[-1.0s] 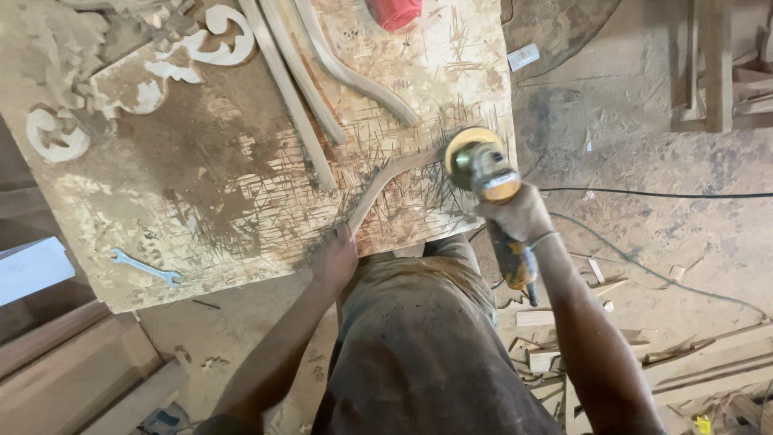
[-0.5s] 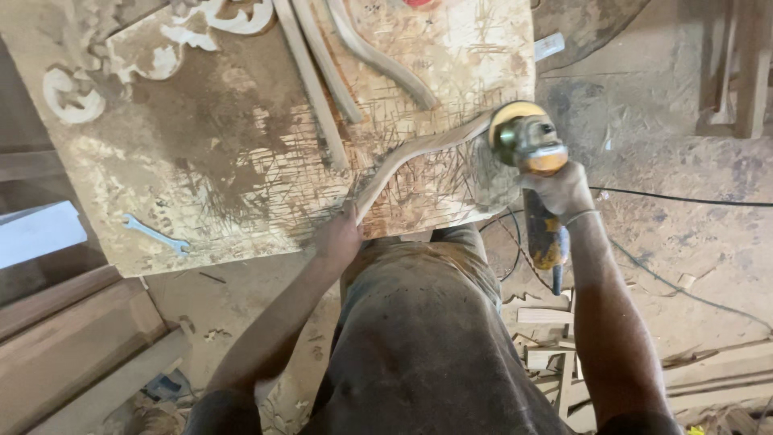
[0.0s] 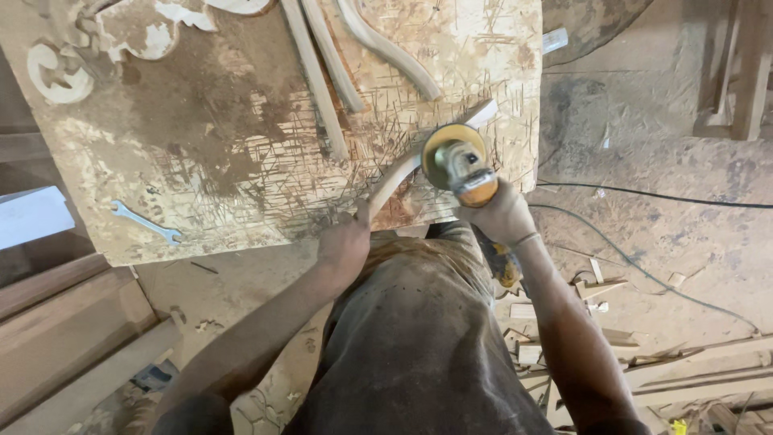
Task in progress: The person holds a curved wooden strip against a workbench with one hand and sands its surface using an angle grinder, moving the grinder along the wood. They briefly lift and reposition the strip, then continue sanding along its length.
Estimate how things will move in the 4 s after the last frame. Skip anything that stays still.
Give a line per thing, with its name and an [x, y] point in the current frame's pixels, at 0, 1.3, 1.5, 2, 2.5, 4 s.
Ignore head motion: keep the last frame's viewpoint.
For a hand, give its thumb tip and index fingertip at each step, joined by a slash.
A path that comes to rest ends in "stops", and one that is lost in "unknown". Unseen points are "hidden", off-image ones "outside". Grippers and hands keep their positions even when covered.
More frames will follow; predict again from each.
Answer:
angle grinder with yellow sanding disc: [477, 193] [494, 189] [480, 188] [536, 171] [463, 190] [431, 187]
curved wooden strip: [418, 157] [411, 142] [405, 145] [411, 142] [408, 146] [417, 146]
left hand: [355, 230]/[356, 198] [335, 216]/[329, 195] [329, 215]/[325, 197] [329, 208]/[327, 197] [336, 212]/[332, 202] [339, 217]/[334, 211]
right hand: [462, 212]/[477, 195] [473, 209]/[483, 193] [465, 206]/[475, 188] [515, 184]/[520, 172] [452, 213]/[467, 196] [421, 214]/[430, 194]

